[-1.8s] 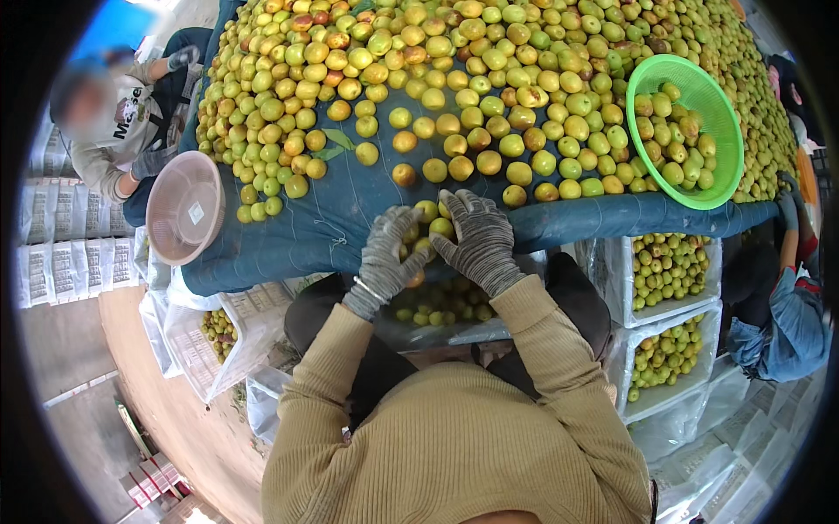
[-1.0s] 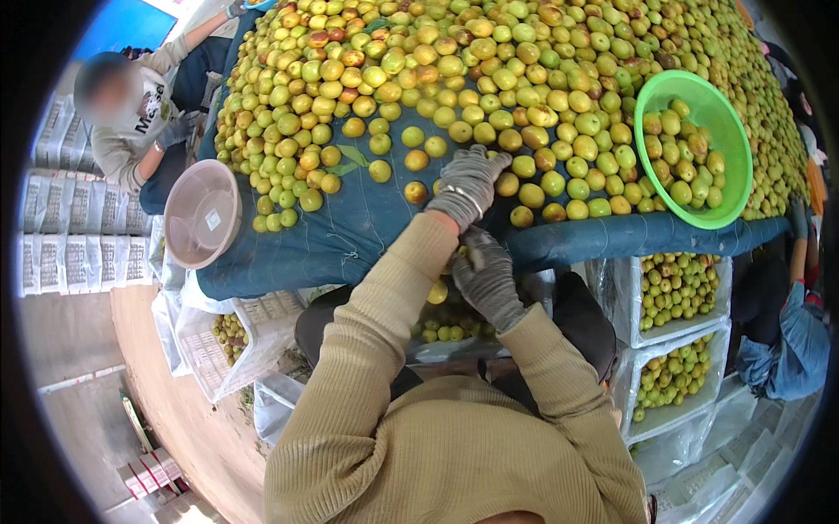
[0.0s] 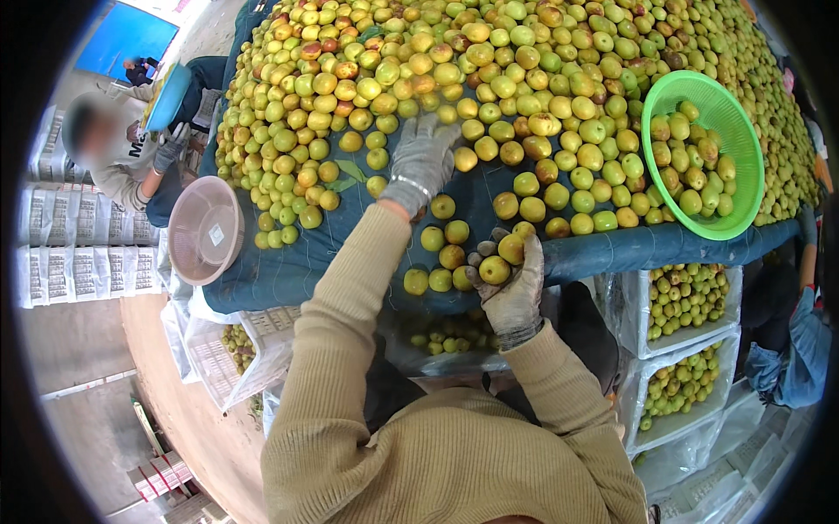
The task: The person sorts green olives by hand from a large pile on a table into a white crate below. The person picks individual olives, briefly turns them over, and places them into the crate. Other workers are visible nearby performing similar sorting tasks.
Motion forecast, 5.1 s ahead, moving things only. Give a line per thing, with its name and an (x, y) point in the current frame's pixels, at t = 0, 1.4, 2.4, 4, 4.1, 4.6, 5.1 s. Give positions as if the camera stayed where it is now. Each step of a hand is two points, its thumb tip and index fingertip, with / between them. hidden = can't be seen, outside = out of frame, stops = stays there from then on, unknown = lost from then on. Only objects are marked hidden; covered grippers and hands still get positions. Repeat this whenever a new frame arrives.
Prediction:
handful of yellow olives: (506, 255) (643, 303) hidden hidden hidden hidden hidden
left hand: (442, 155)/(450, 133) (642, 298)/(657, 263) (391, 147)/(384, 131) (344, 175)/(346, 161) (341, 175)/(352, 162) (384, 185)/(394, 166) (424, 220)/(423, 195)
right hand: (535, 235)/(496, 236) (665, 294)/(644, 255) (553, 217)/(534, 205) (716, 286)/(705, 265) (697, 270)/(684, 250) (574, 221)/(566, 204) (474, 251)/(480, 228)

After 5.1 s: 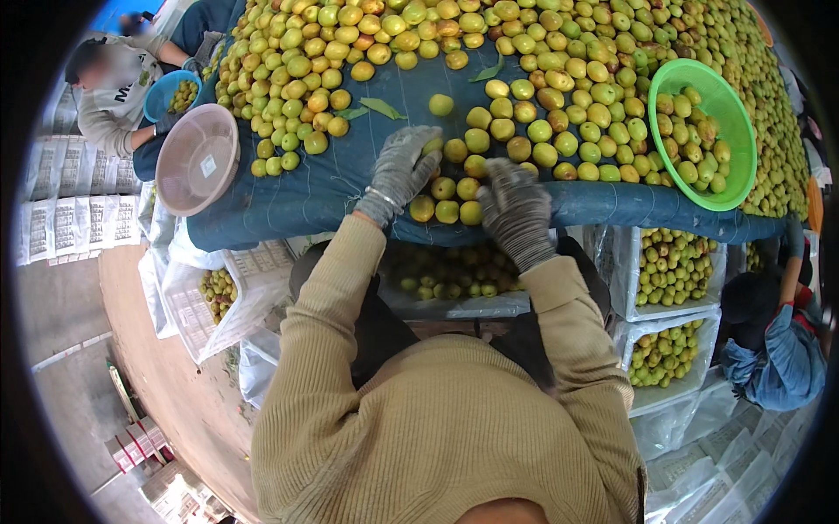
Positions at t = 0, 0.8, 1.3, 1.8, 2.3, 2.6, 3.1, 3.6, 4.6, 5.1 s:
cluster of yellow-green olives: (454, 186) (449, 199) (466, 190) (470, 258) hidden hidden hidden hidden hidden hidden
small green olive: hidden (517, 199) (506, 184) (541, 234) hidden hidden hidden hidden hidden hidden
reddish-yellow olive: hidden hidden hidden hidden (507, 164) (485, 155) hidden hidden hidden hidden
large cluster of olives: hidden hidden hidden hidden hidden hidden (550, 84) (487, 118) (449, 141) (449, 141)
left hand: (434, 153)/(436, 130) (417, 166)/(424, 156) (489, 155)/(492, 123) (450, 214)/(456, 192) (510, 176)/(514, 148) (501, 164)/(493, 142) (561, 42)/(553, 18) (512, 78)/(504, 55) (456, 78)/(446, 57) (336, 179)/(311, 151)
right hand: (484, 184)/(491, 163) (502, 194)/(511, 174) (492, 183)/(514, 150) (519, 235)/(518, 213) (664, 261)/(656, 255) (686, 273)/(671, 251) (566, 95)/(604, 73) (503, 131)/(522, 86) (455, 205)/(463, 166) (461, 195)/(472, 160)

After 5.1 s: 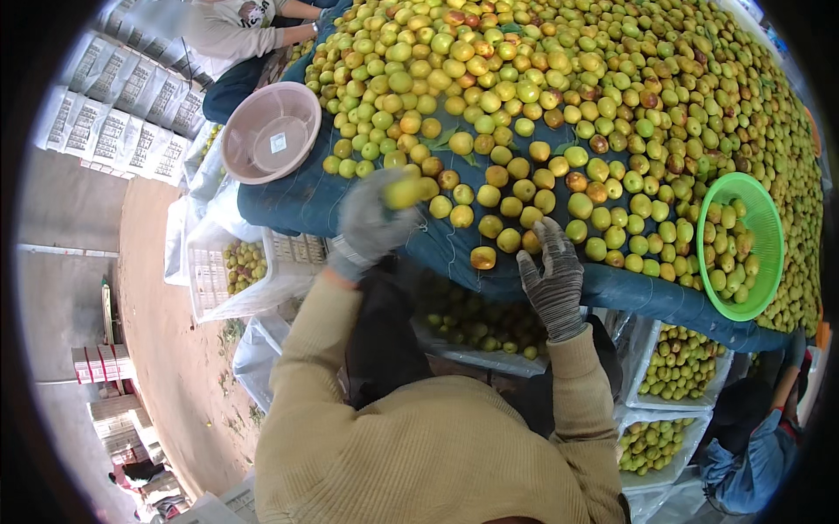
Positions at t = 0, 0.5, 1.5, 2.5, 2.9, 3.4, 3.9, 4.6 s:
golden olive: hidden (417, 184) (417, 184) (425, 206) (494, 294) (531, 286) (631, 373) (585, 439)
large yellow-green olive: hidden hidden hidden hidden (449, 124) (496, 184) (635, 331) (597, 433)
left hand: (414, 205)/(400, 170) (388, 169)/(383, 154) (412, 158)/(404, 148) (430, 214)/(425, 188) (458, 151)/(454, 129) (472, 166)/(506, 167) (543, 285)/(556, 254) (496, 299)/(501, 284)
right hand: (520, 255)/(538, 225) (513, 276)/(520, 254) (489, 285)/(505, 262) (476, 281)/(462, 284) (491, 276)/(480, 276) (538, 263)/(527, 241) (653, 344)/(636, 303) (607, 440)/(599, 427)

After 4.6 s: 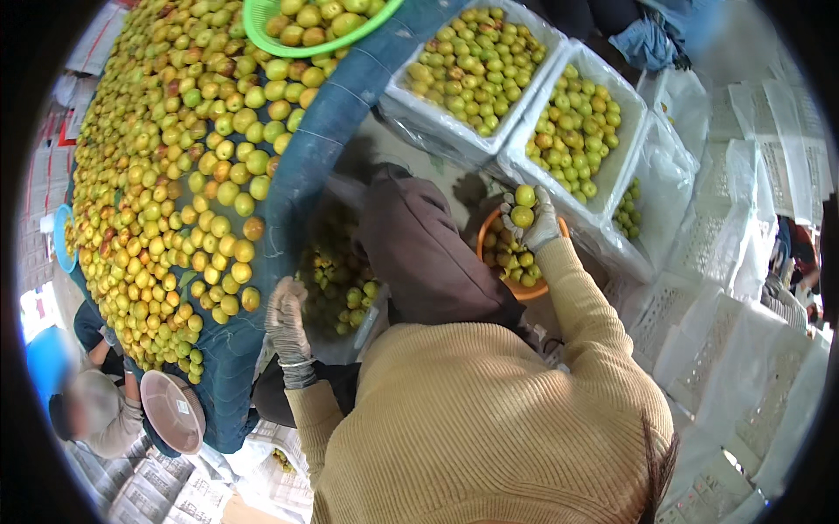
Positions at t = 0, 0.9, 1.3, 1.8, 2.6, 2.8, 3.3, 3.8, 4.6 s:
large cluster of olives: (216, 242) (216, 242) (216, 242) (216, 242) (216, 242) (216, 242) (216, 242) (216, 242) (273, 297)
small cluster of yellow olives: (220, 301) (220, 301) (220, 301) (231, 297) (283, 307) hidden hidden hidden hidden
left hand: (289, 295)/(288, 279) (297, 312)/(292, 297) (289, 313)/(285, 301) (199, 286)/(190, 279) (222, 280)/(214, 269) (177, 261)/(165, 251) (193, 260)/(172, 252) (174, 279)/(168, 268) (259, 287)/(253, 275)
right hand: (541, 187)/(520, 191) (287, 101)/(287, 113) (311, 249)/(312, 243) (282, 261)/(281, 252) (273, 251)/(266, 232) (247, 228)/(237, 200) (245, 227)/(239, 206) (248, 233)/(240, 197) (282, 279)/(276, 264)

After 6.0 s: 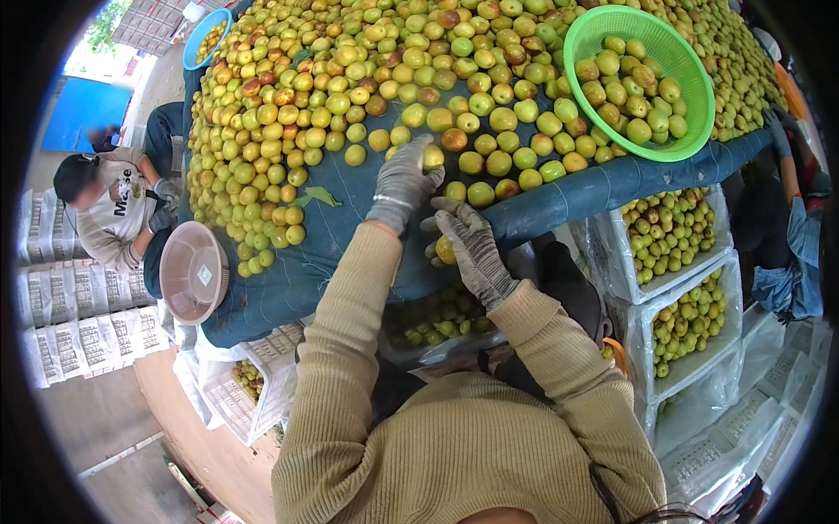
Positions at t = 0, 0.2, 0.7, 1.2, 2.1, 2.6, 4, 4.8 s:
golden olive: (446, 250) (464, 240) hidden hidden hidden hidden hidden hidden
large yellow-green olive: (430, 157) (456, 200) (636, 77) hidden hidden hidden hidden hidden
large yellow-green olive: hidden hidden hidden (477, 107) (554, 170) (573, 242) hidden hidden
large yellow olive: hidden hidden hidden hidden (518, 129) (578, 200) hidden hidden
left hand: (445, 170)/(430, 139) (444, 185)/(448, 160) (419, 135)/(423, 118) (485, 125)/(479, 90) (524, 151)/(515, 109) (537, 209)/(537, 156) (410, 189)/(412, 173) (443, 131)/(422, 111)
right hand: (438, 209)/(433, 204) (483, 191)/(456, 187) (666, 79)/(632, 63) (537, 162)/(519, 155) (573, 159)/(554, 148) (595, 204)/(571, 182) (687, 134)/(666, 117) (436, 195)/(463, 162)

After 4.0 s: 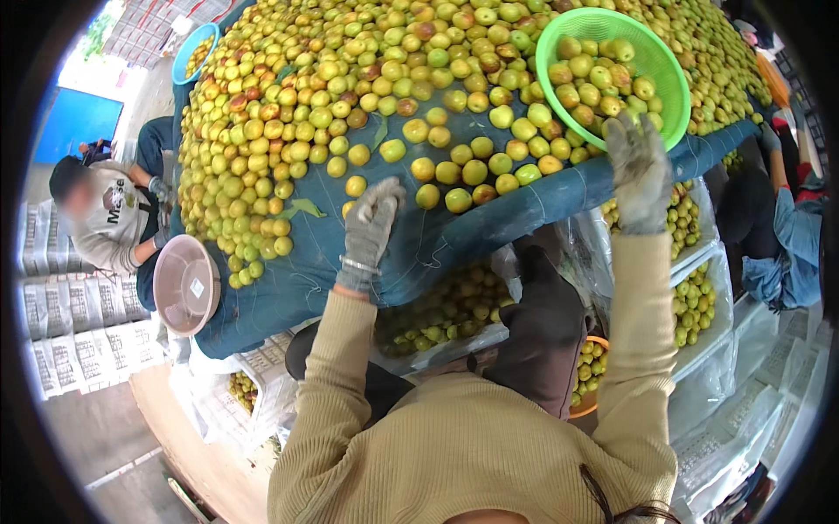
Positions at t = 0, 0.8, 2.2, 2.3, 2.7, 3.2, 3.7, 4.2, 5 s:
yellow olive: hidden hidden (394, 172) (401, 153) hidden hidden hidden hidden hidden
pale green olive: hidden hidden (479, 107) (489, 113) (553, 100) hidden hidden hidden hidden
cluster of yellow-green olives: hidden hidden hidden hidden (427, 174) (427, 174) (438, 169) (337, 259) (429, 174)
left hand: (391, 200)/(393, 184) (420, 142)/(401, 123) (394, 163)/(396, 148) (408, 150)/(401, 127) (381, 177)/(363, 151) (322, 222)/(313, 207) (337, 249)/(331, 234) (350, 259)/(346, 244) (387, 167)/(373, 138)
right hand: (658, 127)/(638, 113) (415, 203)/(441, 170) (477, 102)/(470, 108) (508, 101)/(467, 113) (568, 92)/(530, 95) (497, 177)/(512, 170) (468, 143)/(471, 119) (332, 210)/(329, 179) (457, 154)/(462, 124)

